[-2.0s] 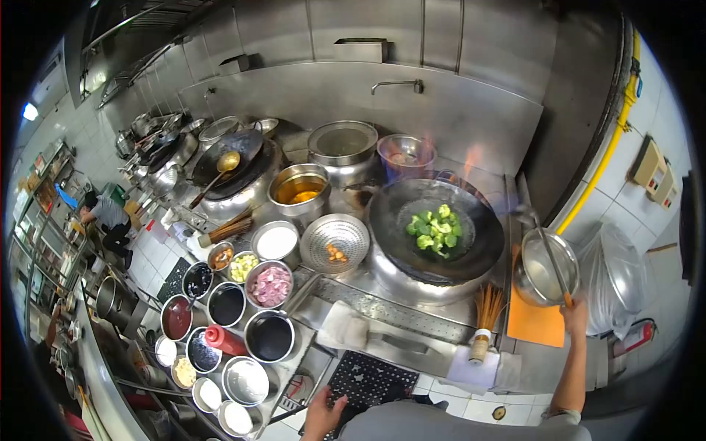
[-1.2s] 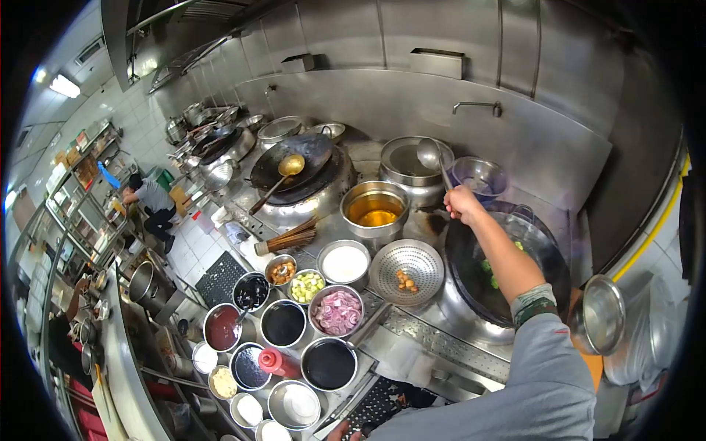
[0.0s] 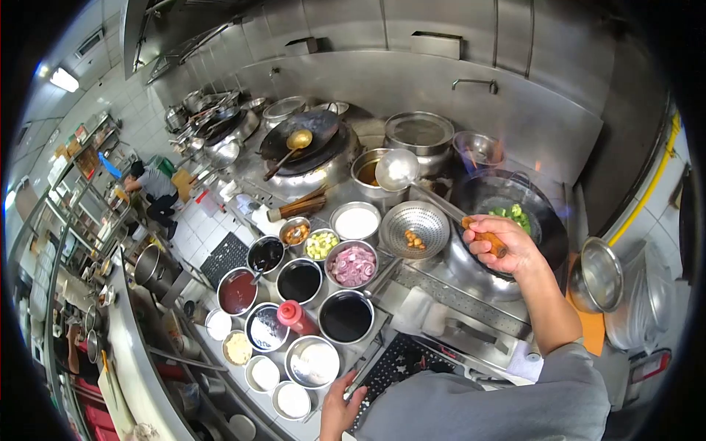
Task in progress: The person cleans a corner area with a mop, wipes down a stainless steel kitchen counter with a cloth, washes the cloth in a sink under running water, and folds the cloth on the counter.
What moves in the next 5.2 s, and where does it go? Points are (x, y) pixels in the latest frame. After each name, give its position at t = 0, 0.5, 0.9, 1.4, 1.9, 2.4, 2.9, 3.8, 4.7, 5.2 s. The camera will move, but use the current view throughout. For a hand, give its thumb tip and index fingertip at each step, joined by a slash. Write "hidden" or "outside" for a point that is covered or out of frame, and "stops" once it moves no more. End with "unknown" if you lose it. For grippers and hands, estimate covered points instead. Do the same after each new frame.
steel ladle with wooden handle: (436, 200) (418, 196) (413, 186) (389, 214) (386, 221) (386, 228) (390, 232) (398, 251) (397, 143) (438, 134)
left hand: (364, 389)/(353, 375) (376, 384)/(362, 370) (384, 373)/(370, 358) (379, 377)/(364, 363) (372, 381)/(357, 367) (369, 385)/(356, 372) (369, 389)/(356, 377) (369, 389)/(357, 376) (357, 393)/(342, 382) (365, 388)/(349, 379)
right hand: (477, 223)/(474, 223) (458, 241)/(449, 224) (467, 250)/(458, 224) (438, 272)/(432, 247) (427, 280)/(426, 254) (423, 287)/(422, 258) (427, 291)/(427, 263) (431, 289)/(423, 275) (417, 191)/(418, 170) (445, 143)/(448, 144)

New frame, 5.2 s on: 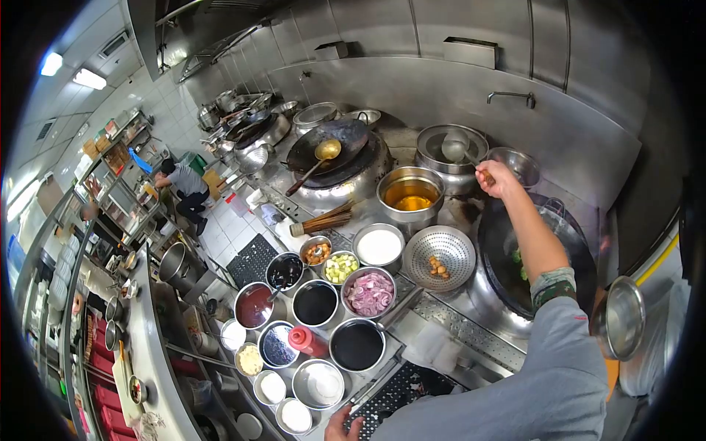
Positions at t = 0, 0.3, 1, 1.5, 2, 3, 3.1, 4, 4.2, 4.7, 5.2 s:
steel ladle with wooden handle: (470, 158) (482, 151) (498, 209) (445, 285) (414, 278) (631, 337) (629, 333) hidden hidden hidden hidden
left hand: (362, 419)/(349, 408) (364, 417)/(351, 404) (361, 423)/(353, 409) (353, 434)/(345, 421) outside/(339, 433) (465, 431)/(466, 414) (468, 433)/(469, 416) unknown
right hand: (477, 168)/(480, 169) (484, 178)/(486, 176) (526, 218)/(527, 223) (485, 314)/(482, 306) (443, 339)/(446, 304) (623, 396)/(633, 372) (622, 392)/(630, 371) unknown

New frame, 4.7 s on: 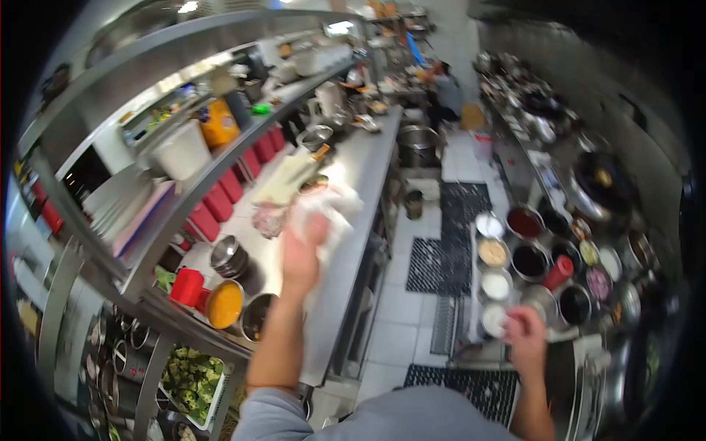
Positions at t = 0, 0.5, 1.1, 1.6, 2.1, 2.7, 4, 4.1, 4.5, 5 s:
white paper towel: (325, 209) (446, 313) (452, 321) (445, 325) (443, 326) (455, 313) (452, 325) (451, 332) (458, 343) (497, 354)
white paper towel: hidden hidden hidden hidden hidden (422, 308) (148, 185) (147, 194) (170, 192) hidden
left hand: (319, 209)/(326, 188) (434, 310)/(445, 294) (432, 316)/(444, 315) (436, 330)/(449, 317) (430, 323)/(439, 311) (432, 314)/(433, 309) (140, 180)/(134, 188) (141, 193)/(132, 197) (164, 197)/(165, 191) unknown
right hand: (511, 321)/(512, 312) (470, 312)/(469, 298) (467, 328)/(469, 318) (453, 327)/(454, 322) (462, 318)/(462, 315) (470, 302)/(459, 296) (477, 309)/(472, 307) (475, 317)/(470, 316) (480, 328)/(475, 324) unknown

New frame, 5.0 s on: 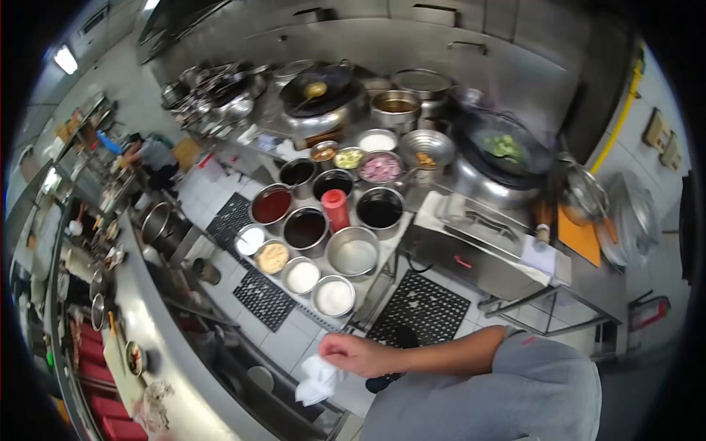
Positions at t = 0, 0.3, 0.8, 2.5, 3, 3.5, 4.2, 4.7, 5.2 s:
white paper towel: (352, 349) (379, 332) (441, 227) (405, 114) (410, 105) (415, 96) (358, 113) (385, 109) (370, 102)

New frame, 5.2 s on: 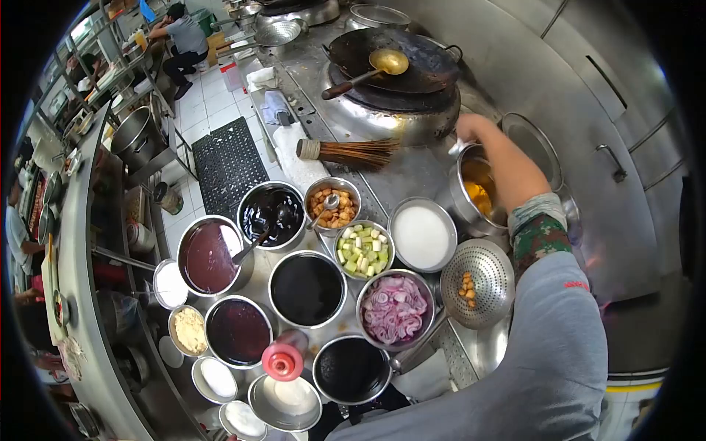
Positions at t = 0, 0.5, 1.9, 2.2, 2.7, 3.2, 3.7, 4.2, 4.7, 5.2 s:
white paper towel: (458, 146) hidden (406, 191) (432, 230) (470, 296) (416, 346) (425, 337) (392, 360) (418, 340) (393, 360)

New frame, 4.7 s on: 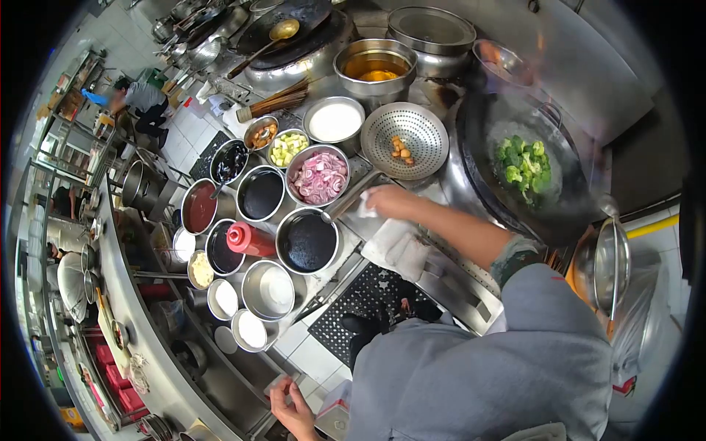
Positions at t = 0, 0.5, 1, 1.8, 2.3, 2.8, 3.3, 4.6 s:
white paper towel: (366, 205) (347, 228) (438, 225) (449, 308) (463, 313) (563, 369) (565, 359) (536, 388)
left hand: (291, 385)/(289, 379) (297, 378)/(292, 371) (288, 365)/(286, 361) (280, 348)/(283, 339) (326, 357)/(330, 350) (484, 390)/(497, 383) (509, 374)/(532, 367) (521, 377)/(544, 363)
right hand: (372, 218)/(365, 219) (359, 224)/(354, 226) (441, 225)/(434, 224) (450, 321)/(451, 313) (459, 331)/(460, 320) (560, 373)/(562, 367) (558, 366)/(559, 360) (540, 390)/(541, 385)

